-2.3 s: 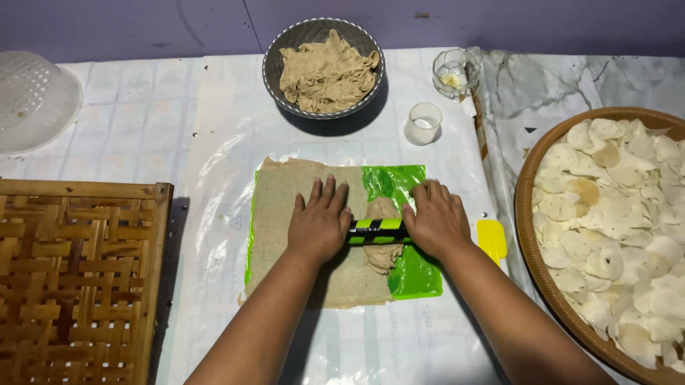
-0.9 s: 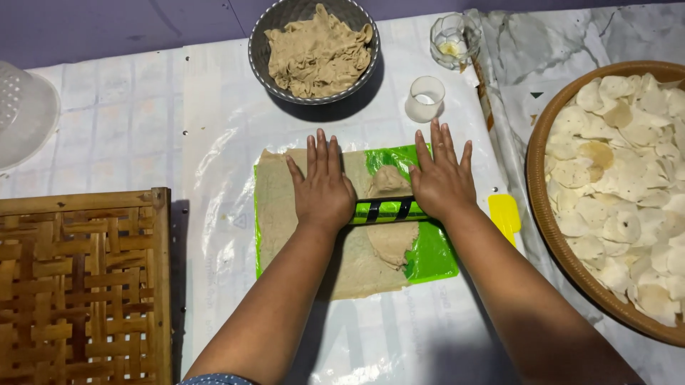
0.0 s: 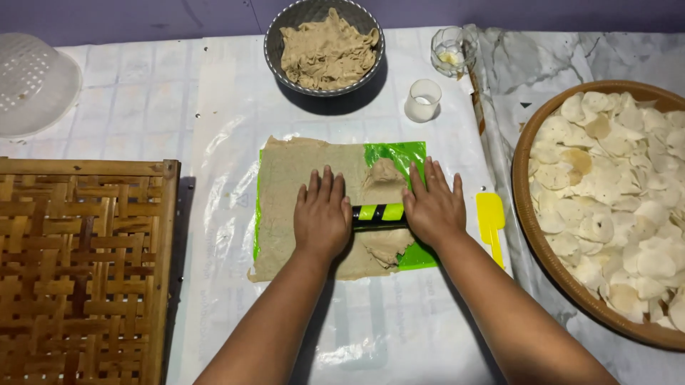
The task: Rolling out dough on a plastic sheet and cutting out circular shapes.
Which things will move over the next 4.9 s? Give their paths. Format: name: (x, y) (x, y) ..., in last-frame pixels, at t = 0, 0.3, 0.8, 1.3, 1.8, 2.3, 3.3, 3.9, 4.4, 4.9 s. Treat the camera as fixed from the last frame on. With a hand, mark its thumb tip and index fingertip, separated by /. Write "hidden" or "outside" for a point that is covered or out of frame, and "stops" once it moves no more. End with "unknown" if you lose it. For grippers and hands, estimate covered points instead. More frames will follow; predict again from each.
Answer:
green and black striped rolling pin: (378, 215) (378, 209) (369, 193) (369, 173) (369, 203) (368, 172) (366, 162) (360, 189) (370, 190) (370, 218)
clear plastic round cutter: (423, 101) (423, 101) (423, 101) (422, 85) (424, 80) stops
left hand: (348, 200)/(340, 175) (339, 183)/(327, 156) (335, 179)/(322, 162) (330, 136)/(313, 116) (340, 206)/(327, 172) (332, 151)/(315, 129) (328, 138)/(309, 120) (334, 205)/(329, 176) (339, 139)/(325, 128) (336, 208)/(334, 183)
right hand: (403, 191)/(413, 167) (401, 177)/(409, 157) (392, 177)/(405, 160) (387, 132)/(395, 113) (398, 205)/(409, 177) (392, 148)/(405, 123) (387, 132)/(399, 111) (396, 202)/(394, 170) (393, 139)/(403, 123) (391, 199)/(401, 176)

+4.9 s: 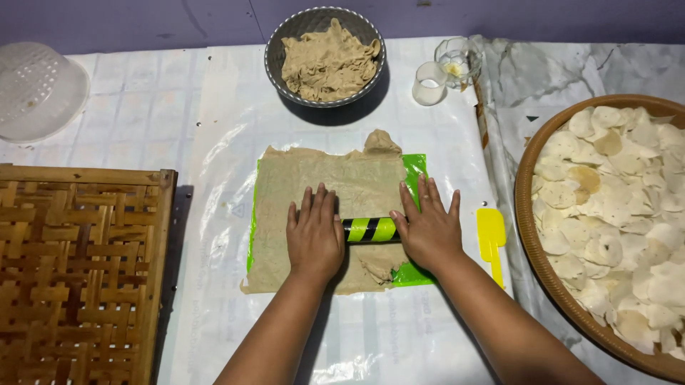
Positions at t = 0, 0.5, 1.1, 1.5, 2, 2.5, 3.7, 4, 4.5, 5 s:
green and black striped rolling pin: (370, 230) (374, 242) (371, 264) (365, 291) (379, 251) (378, 266) (368, 219) (367, 189) (358, 178) (366, 159)
left hand: (335, 219)/(333, 193) (337, 199)/(325, 171) (339, 257)/(332, 227) (331, 315)/(336, 284) (351, 260)/(341, 240) (338, 248)/(332, 217) (333, 205)/(319, 176) (332, 144)/(308, 123) (325, 165)/(300, 139) (335, 127)/(303, 121)
right hand: (392, 211)/(403, 186) (399, 184)/(410, 163) (401, 246)/(413, 218) (411, 310)/(423, 273) (415, 260)/(421, 229) (411, 238)/(413, 216) (393, 211)/(419, 183) (389, 142)/(404, 124) (373, 171)/(402, 145) (394, 173)/(397, 142)

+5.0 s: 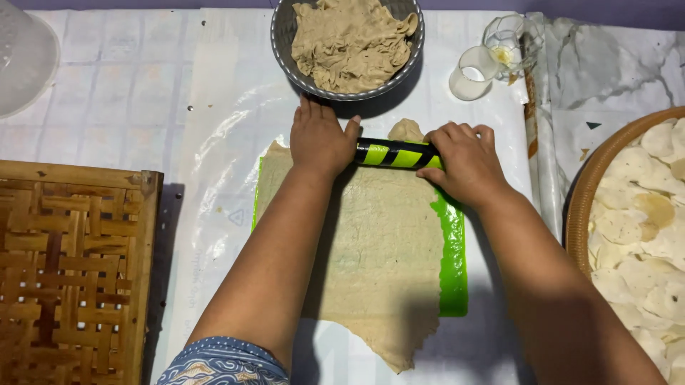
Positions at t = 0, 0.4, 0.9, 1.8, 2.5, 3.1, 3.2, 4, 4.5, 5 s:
green and black striped rolling pin: (390, 155) (372, 221) (382, 195) (321, 210) (321, 210) (321, 210) (321, 210) (321, 210) (319, 213) (332, 216)
yellow plastic spatula: (525, 268) (525, 268) (525, 268) (411, 321) (507, 338) (507, 311) (513, 309) (530, 341) stops
wide strip of dough: hidden hidden hidden (384, 356) (393, 339) (411, 322) (412, 331) (452, 254) (455, 274) (455, 274)
left hand: (360, 120)/(324, 109) (344, 230)/(339, 197) (381, 205)/(361, 161) (386, 384)/(380, 377) (399, 355)/(400, 331) (405, 321)/(403, 297) (406, 324)/(395, 296) (436, 245)/(431, 234) (325, 240)/(296, 205) (308, 245)/(298, 216)
right hand: (421, 175)/(428, 142) (408, 240)/(418, 208) (440, 207)/(462, 171) (388, 319)/(386, 312) (483, 324)/(482, 316) (506, 312)/(510, 299) (510, 311)/(518, 290) (437, 284)/(446, 250) (421, 264)/(428, 251) (446, 243)/(432, 206)

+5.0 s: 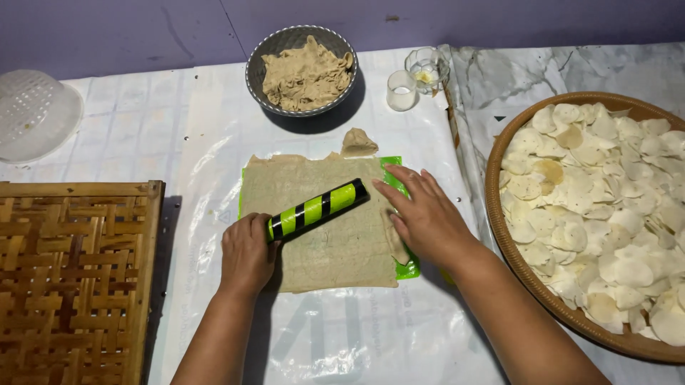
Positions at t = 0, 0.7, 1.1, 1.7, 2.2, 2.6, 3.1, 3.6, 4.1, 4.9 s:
green and black striped rolling pin: (300, 216) (395, 232) (393, 217) (399, 215) (394, 221) (392, 212) (392, 228) (398, 266) (396, 263) (383, 236)
left hand: (279, 244)/(267, 217) (373, 223)/(368, 199) (364, 200)/(355, 177) (382, 223)/(366, 187) (365, 201)/(354, 197) (364, 193)/(354, 165) (362, 192)/(337, 169) (367, 272)/(356, 237) (341, 284)/(348, 256) (348, 210)/(333, 182)
right hand: (394, 217)/(376, 184) (406, 224)/(413, 200) (399, 203)/(415, 175) (426, 209)/(436, 181) (463, 229)/(459, 222) (409, 184)/(413, 164) (397, 190)/(400, 171) (410, 275)/(415, 237) (437, 275)/(424, 247) (393, 205)/(404, 179)

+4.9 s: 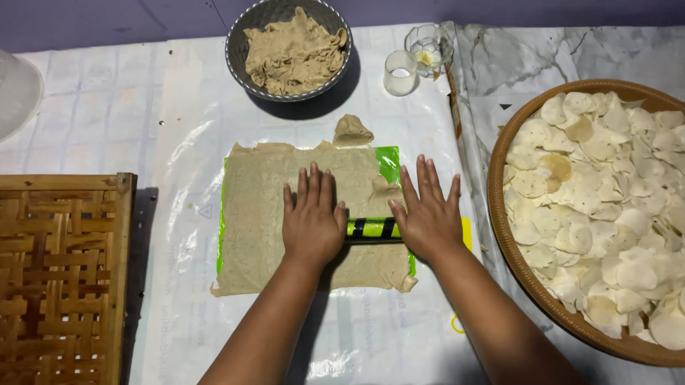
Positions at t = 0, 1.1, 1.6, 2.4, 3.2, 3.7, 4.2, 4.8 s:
green and black striped rolling pin: (379, 230) (382, 244) (382, 292) (298, 206) (298, 217) (298, 217) (298, 217) (297, 209)
yellow plastic spatula: (464, 237) (464, 237) (464, 237) (387, 306) (486, 309) (465, 274) (460, 255) (452, 229)
small lump of dough: (352, 132) (352, 132) (352, 132) (352, 132) (352, 132) (352, 132) (352, 132) (412, 125)
thin scrap of dough: hidden hidden hidden hidden (412, 304) (379, 229) (361, 235) (341, 243)
left hand: (342, 204)/(327, 173) (344, 193)/(325, 168) (358, 292)/(338, 254) (290, 240)/(265, 215) (415, 320)/(409, 300) (376, 235)/(379, 225) (377, 211)/(382, 186) (277, 246)/(263, 211)
right hand: (390, 198)/(402, 170) (402, 190)/(415, 163) (414, 266)/(420, 232) (362, 289)/(367, 290) (469, 286)/(473, 278) (459, 261)/(475, 231) (384, 165)/(376, 153) (430, 133)/(436, 101)

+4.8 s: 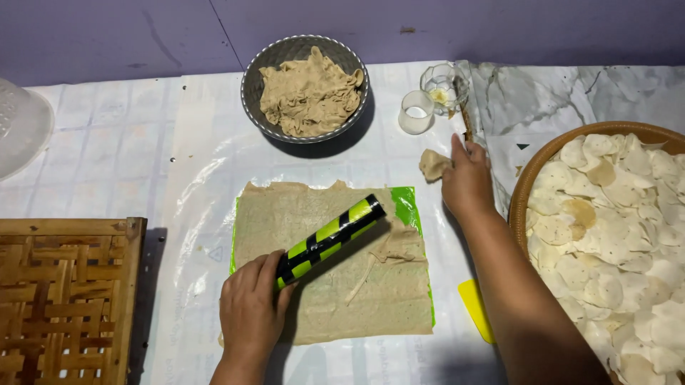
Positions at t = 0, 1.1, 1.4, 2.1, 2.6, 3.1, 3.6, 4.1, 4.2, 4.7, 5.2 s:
green and black striped rolling pin: (312, 250) (396, 250) (394, 264) (395, 213) (394, 225) (385, 205) (383, 212) (381, 220) (379, 203) (382, 186) (391, 240)
small lump of dough: (433, 165) (450, 158) stops
left hand: (291, 288)/(278, 251) (371, 225)/(359, 192) (358, 281)/(348, 244) (370, 229)/(366, 197) (370, 245)/(369, 208) (354, 180)/(334, 159) (356, 195)/(337, 169) (351, 239)/(337, 206) (357, 213)/(337, 184) (349, 208)/(340, 177) (365, 238)/(350, 206)
right hand: (449, 170)/(456, 138) (399, 239)/(427, 204) (417, 274)/(438, 235) (416, 231)/(413, 200) (419, 243)/(417, 209) (406, 176)/(420, 152) (401, 201)/(422, 171) (393, 239)/(415, 206) (389, 208)/(411, 178) (417, 204)/(407, 170) (404, 234)/(425, 205)

